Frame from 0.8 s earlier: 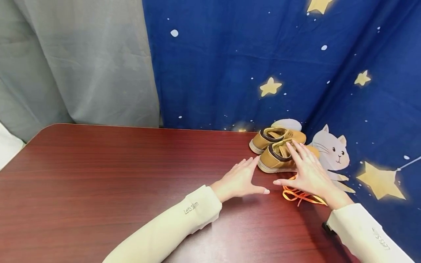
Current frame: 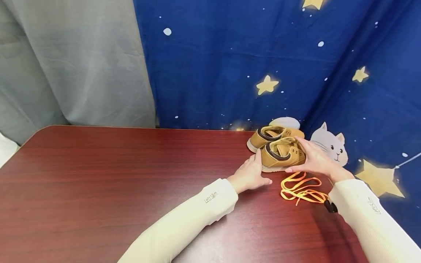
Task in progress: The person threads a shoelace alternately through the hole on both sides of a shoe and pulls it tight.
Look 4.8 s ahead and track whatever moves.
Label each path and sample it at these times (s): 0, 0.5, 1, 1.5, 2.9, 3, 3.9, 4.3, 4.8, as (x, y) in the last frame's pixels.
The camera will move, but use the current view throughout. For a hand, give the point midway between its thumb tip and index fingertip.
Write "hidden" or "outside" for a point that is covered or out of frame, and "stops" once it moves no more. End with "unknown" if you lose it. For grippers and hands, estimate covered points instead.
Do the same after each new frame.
tan leather shoe: (290, 156) (292, 155) (292, 155) (290, 155) (237, 166) (232, 166) (197, 174) (196, 175) (194, 175)
left hand: (261, 164) (266, 159) (266, 157) (265, 157) (211, 167) (205, 167) (168, 176) (163, 180) (162, 178)
right hand: (287, 154) (284, 155) (283, 157) (283, 157) (234, 166) (228, 167) (191, 176) (190, 177) (211, 171)

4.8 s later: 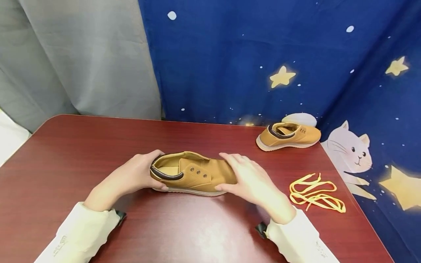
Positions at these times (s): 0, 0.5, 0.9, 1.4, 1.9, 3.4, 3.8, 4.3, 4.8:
yellow shoelace: (307, 190) (307, 190) (307, 190) (307, 190) (309, 187) (286, 184) (263, 196) (250, 206) (240, 209)
left hand: (163, 175) (163, 168) (167, 156) (187, 174) (188, 174) (188, 175) (188, 175) (191, 177) (194, 179)
right hand: (215, 171) (265, 158) (294, 162) (316, 172) (309, 178) (283, 168) (259, 180) (242, 191) (227, 192)

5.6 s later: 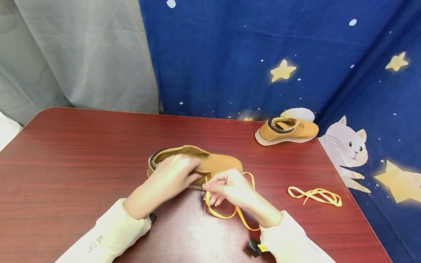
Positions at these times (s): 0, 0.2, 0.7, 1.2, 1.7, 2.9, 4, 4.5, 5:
yellow shoelace: (236, 209) (234, 209) (232, 208) (232, 207) (232, 205) (230, 200) (230, 200) (230, 199) (221, 189)
left hand: (193, 176) (193, 177) (194, 172) (200, 177) (202, 172) (210, 175) (208, 170) (206, 162) (202, 150)
right hand: (201, 190) (199, 189) (198, 185) (199, 185) (205, 179) (208, 180) (206, 176) stops

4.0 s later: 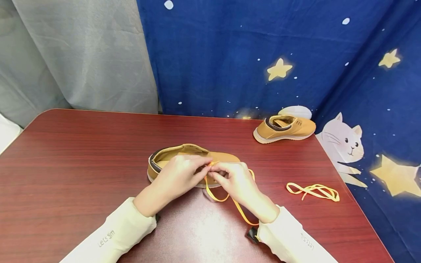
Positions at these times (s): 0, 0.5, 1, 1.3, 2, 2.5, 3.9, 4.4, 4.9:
yellow shoelace: (230, 197) (229, 195) (220, 185) (216, 181) (206, 174) (198, 161) (207, 175) (207, 173) (207, 172)
left hand: (208, 167) (205, 159) (201, 147) (196, 139) (178, 109) (146, 80) (201, 156) stops
right hand: (205, 174) (204, 174) (204, 175) (204, 174) (204, 175) (204, 175) (208, 150) (201, 149) (201, 148)

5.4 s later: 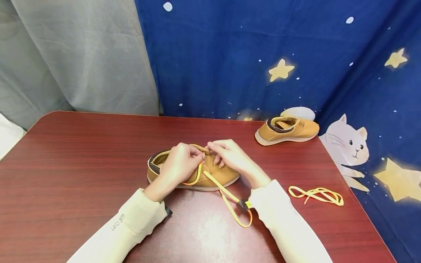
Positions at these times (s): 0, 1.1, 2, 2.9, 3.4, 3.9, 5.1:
yellow shoelace: (207, 174) (207, 175) (207, 178) (206, 177) (206, 176) (205, 175) (204, 163)
left hand: (198, 160) (194, 152) stops
right hand: (202, 149) (201, 139) (201, 147) (203, 138) (212, 128) (212, 111) (218, 82)

